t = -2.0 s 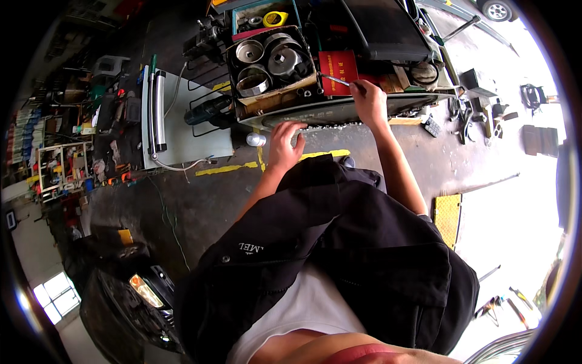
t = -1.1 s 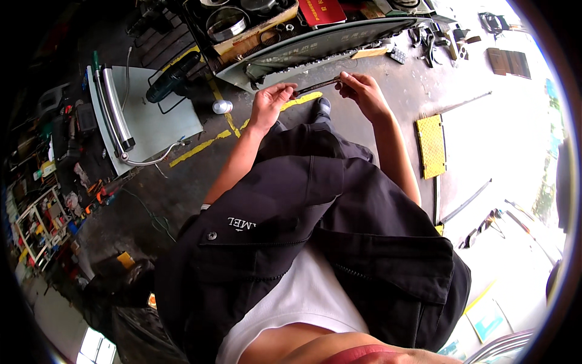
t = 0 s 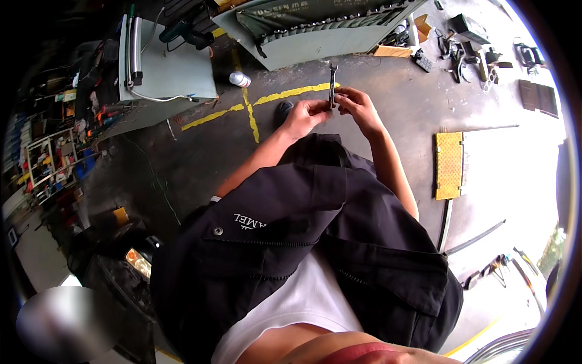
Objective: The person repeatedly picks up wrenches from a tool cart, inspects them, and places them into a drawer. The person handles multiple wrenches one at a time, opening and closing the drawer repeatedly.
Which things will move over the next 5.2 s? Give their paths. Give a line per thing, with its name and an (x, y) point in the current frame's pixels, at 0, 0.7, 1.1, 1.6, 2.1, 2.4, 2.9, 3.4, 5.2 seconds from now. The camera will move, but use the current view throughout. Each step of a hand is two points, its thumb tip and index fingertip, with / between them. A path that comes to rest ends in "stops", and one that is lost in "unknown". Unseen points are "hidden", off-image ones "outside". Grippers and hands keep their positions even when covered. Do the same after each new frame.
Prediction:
small silver combination wrench: (332, 87) (328, 117) (326, 118) (321, 119) (325, 117) (328, 120) (327, 129) (324, 123) hidden
left hand: (330, 115)/(333, 110) (340, 140)/(339, 135) (341, 140)/(338, 136) (341, 138)/(337, 135) (341, 142)/(333, 131) (342, 144)/(337, 131) (317, 124)/(323, 121) (309, 118)/(315, 116) (266, 32)/(265, 29)
right hand: (338, 96)/(333, 93) (344, 135)/(339, 130) (343, 134)/(338, 131) (342, 132)/(335, 129) (342, 133)/(336, 127) (343, 137)/(336, 128) (346, 142)/(340, 135) (346, 132)/(342, 128) (325, 61)/(322, 67)

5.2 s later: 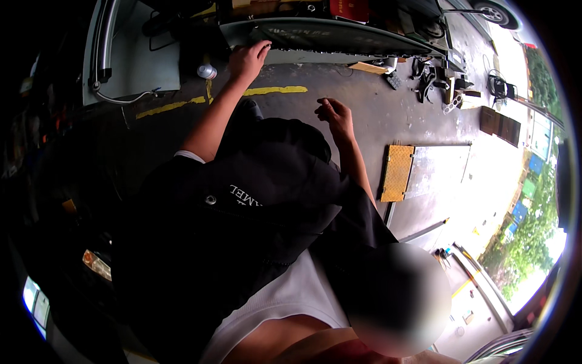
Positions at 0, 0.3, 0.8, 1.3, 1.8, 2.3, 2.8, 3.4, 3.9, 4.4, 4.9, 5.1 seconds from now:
long silver combination wrench: hidden hidden hidden hidden hidden hidden hidden hidden outside outside (370, 69) (366, 81)
left hand: (269, 47)/(268, 43) (274, 50)/(274, 45) (269, 50)/(268, 47) (267, 52)/(263, 50) (293, 67)/(282, 73) (329, 83)/(334, 67) (327, 93)/(326, 69) (278, 77)/(273, 57) (278, 63)/(279, 49) (291, 64)/(293, 53) (327, 73)/(330, 68) (343, 81)/(347, 76)
right hand: (324, 100)/(318, 102) (321, 98)/(316, 97) (324, 99)/(319, 97) (345, 103)/(339, 100) (353, 101)/(348, 97) (341, 89)/(332, 79) (344, 59)/(343, 51) (322, 7)/(328, 1) (339, 8)/(345, 4) (371, 5)/(364, 8) (392, 83)/(387, 87) (392, 99)/(386, 104)

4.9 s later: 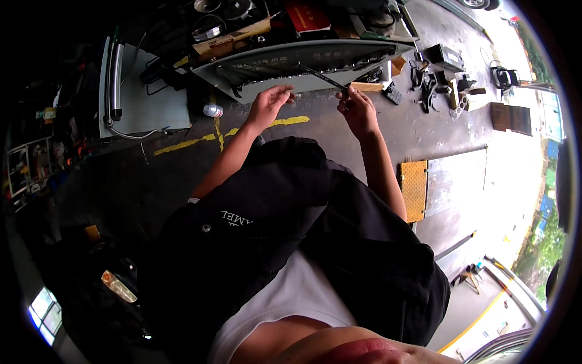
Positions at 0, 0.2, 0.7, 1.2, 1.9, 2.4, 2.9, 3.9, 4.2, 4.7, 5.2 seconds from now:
long silver combination wrench: (326, 79) (323, 92) (319, 124) (320, 142) (282, 205) (265, 220) (270, 222) (296, 187) (309, 175) (313, 156) (317, 149)
left hand: (287, 94)/(293, 89) (299, 97)/(306, 91) (308, 124)/(311, 115) (305, 144)/(309, 139) (254, 207)/(269, 203) (239, 225)/(252, 218) (241, 222)/(252, 216) (270, 193)/(276, 185) (284, 182)/(288, 175) (290, 164)/(293, 158) (293, 160)/(295, 154)
right hand: (352, 87)/(348, 93) (355, 102)/(351, 109) (348, 128)/(344, 135) (348, 143)/(343, 148) (311, 202)/(304, 202) (292, 215)/(285, 213) (299, 221)/(290, 220) (326, 181)/(317, 183) (337, 166)/(328, 168) (339, 147)/(331, 151) (340, 137)/(333, 141)

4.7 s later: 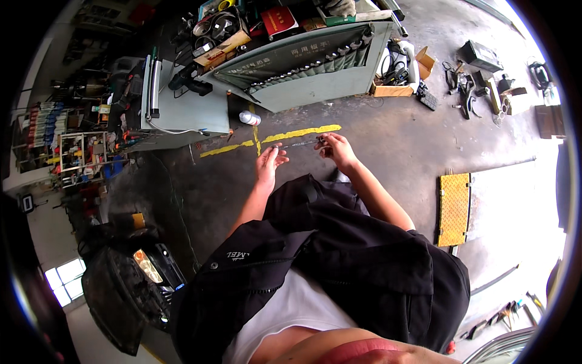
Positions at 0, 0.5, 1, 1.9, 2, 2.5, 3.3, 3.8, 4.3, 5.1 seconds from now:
long silver combination wrench: (299, 144) (305, 138) (306, 126) (268, 119) (266, 119) (253, 120) (275, 97) (290, 89) (275, 88) (240, 102)
left hand: (275, 150)/(281, 146) (280, 147)/(285, 143) (282, 130)/(288, 127) (252, 119)/(260, 118) (249, 118)/(257, 117) (236, 120)/(244, 119) (253, 100)/(261, 99) (269, 80)/(275, 80) (264, 76)/(267, 74) (223, 103)/(224, 100)
right hand: (325, 134)/(319, 139) (327, 125)/(322, 130) (331, 117)/(325, 121) (288, 117)/(285, 119) (283, 117)/(281, 119) (267, 115)/(267, 118) (294, 90)/(293, 94) (307, 96)/(305, 98) (284, 96)/(283, 96) (254, 108)/(251, 104)

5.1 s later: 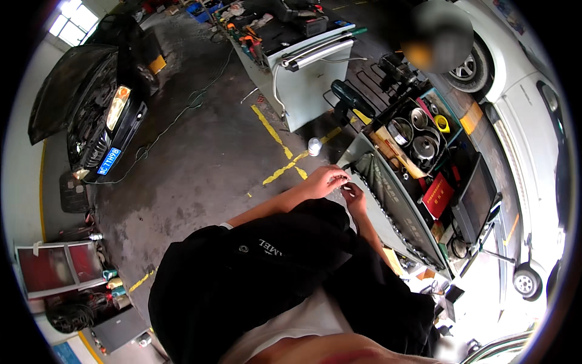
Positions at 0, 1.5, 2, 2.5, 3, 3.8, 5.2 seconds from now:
long silver combination wrench: (346, 183) (377, 215) (377, 215) (378, 216) (381, 215) (388, 207) (373, 198)
left hand: (344, 180)/(347, 178) (355, 200)/(369, 190) (354, 202)/(359, 196) (357, 201)/(358, 198) (356, 200)/(354, 196) stops
right hand: (341, 190)/(343, 184) (379, 215)/(380, 214) (379, 215)/(380, 214) (380, 215)/(382, 214) (383, 215)/(384, 214) (392, 206)/(395, 206) (377, 197)/(381, 192)

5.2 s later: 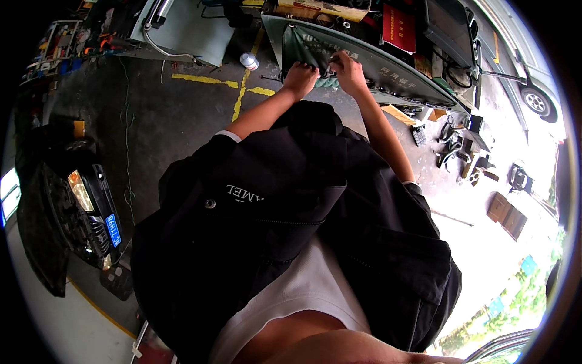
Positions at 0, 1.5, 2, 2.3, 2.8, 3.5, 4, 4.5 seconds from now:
left hand: (317, 77)/(312, 75) (318, 71)/(315, 68) (318, 73)/(315, 69) (317, 70)/(316, 66) (317, 72)/(316, 63) (299, 100)/(291, 102) (283, 119)/(283, 118) (286, 154)/(287, 151)
right hand: (335, 64)/(335, 57) (328, 66)/(328, 61) (328, 68)/(328, 64) (329, 66)/(327, 65) (331, 68)/(330, 64) (322, 117)/(323, 115) (319, 126)/(319, 123) (323, 158)/(323, 154)

